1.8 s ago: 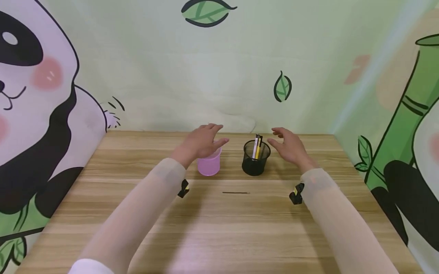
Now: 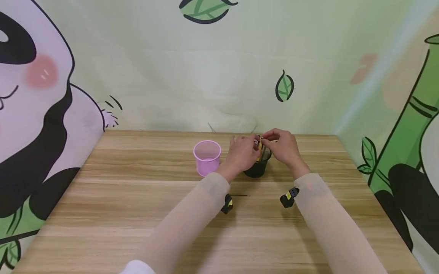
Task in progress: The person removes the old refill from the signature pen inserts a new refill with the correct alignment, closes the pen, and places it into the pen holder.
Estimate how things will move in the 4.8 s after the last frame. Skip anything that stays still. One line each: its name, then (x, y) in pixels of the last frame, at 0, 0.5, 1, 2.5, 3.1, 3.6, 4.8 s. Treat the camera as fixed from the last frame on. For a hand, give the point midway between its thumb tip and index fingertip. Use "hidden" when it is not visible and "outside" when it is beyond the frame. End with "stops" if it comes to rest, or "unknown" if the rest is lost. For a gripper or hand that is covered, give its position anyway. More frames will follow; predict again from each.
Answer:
yellow pen barrel: (260, 148) (258, 142) (257, 143) (229, 150) (223, 149) stops
black pen grip and tip: hidden hidden (258, 157) (248, 158) (245, 153) stops
left hand: (255, 145) (254, 139) (255, 135) (229, 148) (219, 147) (222, 148) (222, 150)
right hand: (256, 139) (251, 135) (250, 130) (244, 154) (243, 151) (245, 148) (246, 151)

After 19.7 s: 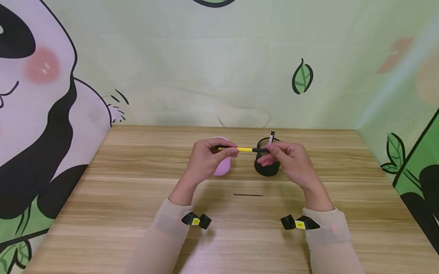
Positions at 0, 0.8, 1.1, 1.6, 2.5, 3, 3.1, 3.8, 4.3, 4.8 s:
yellow pen barrel: (235, 149) (233, 149) (233, 149) (232, 148) (233, 149) (230, 152) (230, 152) (230, 156) stops
left hand: (233, 149) (231, 148) (231, 148) (231, 148) (233, 150) (235, 152) (235, 153) (237, 155) (240, 157) (239, 158)
right hand: (259, 148) (258, 148) (259, 148) (259, 148) (258, 149) (255, 151) (254, 152) (252, 155) stops

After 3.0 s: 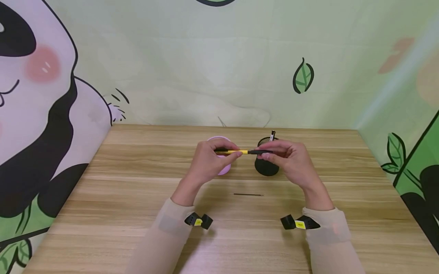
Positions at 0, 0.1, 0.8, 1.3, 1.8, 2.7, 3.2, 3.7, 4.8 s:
yellow pen barrel: (230, 151) (231, 151) (230, 155) (231, 157) (231, 157) (229, 155) (227, 155) (224, 153) (219, 151)
black pen grip and tip: (259, 152) (258, 152) (256, 155) (257, 156) (257, 156) (260, 154) (262, 152) (264, 151) (269, 149)
right hand: (255, 151) (255, 151) (252, 154) (252, 155) (252, 155) (256, 152) (259, 150) (262, 150) (266, 148)

